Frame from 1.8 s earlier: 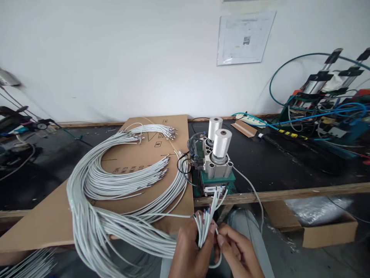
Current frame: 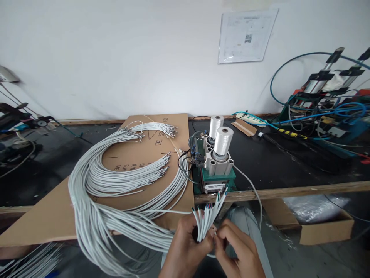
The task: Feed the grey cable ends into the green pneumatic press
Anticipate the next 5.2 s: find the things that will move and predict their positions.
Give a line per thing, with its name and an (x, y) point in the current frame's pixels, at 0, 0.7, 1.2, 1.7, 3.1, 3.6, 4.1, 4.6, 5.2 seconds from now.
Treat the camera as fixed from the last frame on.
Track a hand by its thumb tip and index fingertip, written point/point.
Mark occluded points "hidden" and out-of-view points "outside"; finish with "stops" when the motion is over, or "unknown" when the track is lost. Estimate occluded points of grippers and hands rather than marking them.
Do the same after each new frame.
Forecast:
single grey cable: (216, 244) (219, 245) (216, 250) (210, 244) (221, 212) (220, 207) (220, 207) stops
left hand: (210, 232)/(211, 239) (210, 238)/(209, 240) (209, 229)/(211, 234) (204, 220)/(204, 224) unknown
right hand: (217, 236)/(224, 255) (223, 241)/(216, 246) (213, 233)/(217, 253) (209, 231)/(207, 245) (228, 217)/(216, 205) (229, 212)/(215, 198) (230, 209)/(215, 195) (230, 209)/(214, 195) (232, 213)/(215, 201)

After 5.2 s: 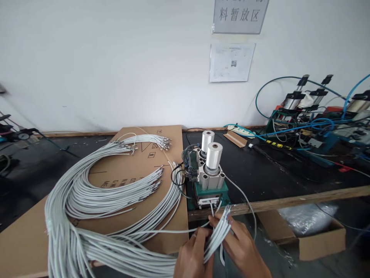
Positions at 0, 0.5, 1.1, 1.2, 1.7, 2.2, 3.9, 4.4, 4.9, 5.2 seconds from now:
bundle of grey cables: (109, 249) (109, 248) (108, 247) (109, 247) (109, 247) (109, 246) (108, 248) (110, 247) (114, 242) (111, 243)
single grey cable: hidden hidden hidden hidden hidden hidden hidden (225, 241) (225, 244) (220, 251)
right hand: (227, 230)/(210, 216) (233, 258)/(217, 241) (226, 229)/(212, 214) (225, 227)/(209, 211) (223, 223)/(209, 207) (224, 223)/(209, 208) (240, 245)/(228, 237) (234, 223)/(225, 229) (225, 230)/(218, 246) (218, 235)/(216, 258)

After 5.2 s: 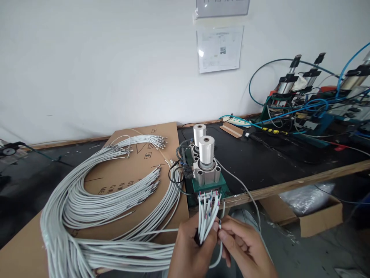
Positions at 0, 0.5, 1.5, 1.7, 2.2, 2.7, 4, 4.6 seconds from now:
single grey cable: (221, 246) (222, 260) (225, 270) (225, 269) (218, 264) stops
left hand: (215, 221)/(216, 237) (216, 237)/(214, 243) (214, 246)/(213, 250) (215, 244)/(214, 250) (214, 236)/(214, 247) (211, 235)/(212, 250) (214, 237)/(212, 241) (213, 241)/(209, 244)
right hand: (219, 230)/(219, 252) (217, 241)/(220, 266) (218, 248)/(216, 268) (217, 247)/(225, 275) (215, 245)/(214, 265) (214, 245)/(212, 268) (211, 242)/(214, 266) (211, 245)/(217, 267)

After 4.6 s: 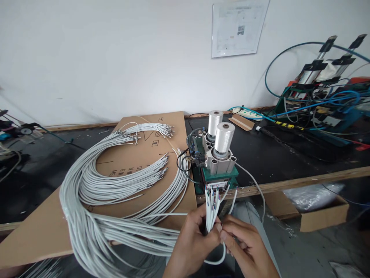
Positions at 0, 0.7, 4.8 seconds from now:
single grey cable: (224, 249) (225, 249) (224, 205)
left hand: (221, 227)/(218, 230) (219, 232)/(217, 230) (212, 220)/(221, 213)
right hand: (220, 230)/(225, 251) (224, 233)/(225, 250) (234, 205)/(219, 192)

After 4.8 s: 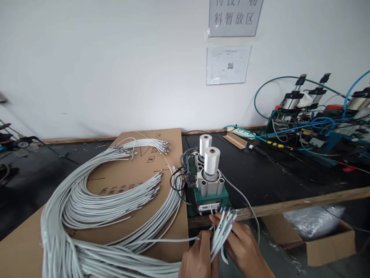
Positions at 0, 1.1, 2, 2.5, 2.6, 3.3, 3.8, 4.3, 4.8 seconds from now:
single grey cable: hidden hidden (225, 243) (221, 275) outside outside outside outside outside
right hand: (228, 229)/(211, 214) (238, 263)/(221, 245) (229, 238)/(219, 241) (224, 250)/(218, 267) unknown

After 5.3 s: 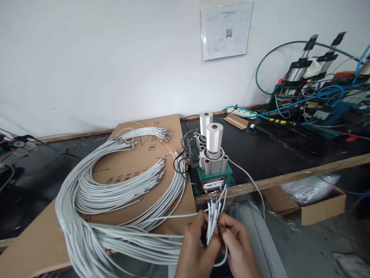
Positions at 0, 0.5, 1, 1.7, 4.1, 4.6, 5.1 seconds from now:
single grey cable: (226, 250) (223, 248) (221, 251) (219, 249) (219, 193) (216, 191) (215, 191)
left hand: (217, 228)/(218, 234) (216, 228)/(217, 233) (214, 225)/(218, 231) (212, 222)/(215, 230) unknown
right hand: (217, 224)/(222, 241) (218, 225)/(219, 241) (220, 224)/(220, 245) (219, 223)/(218, 242) (223, 210)/(215, 198) (220, 203)/(211, 192) (220, 201)/(209, 192)

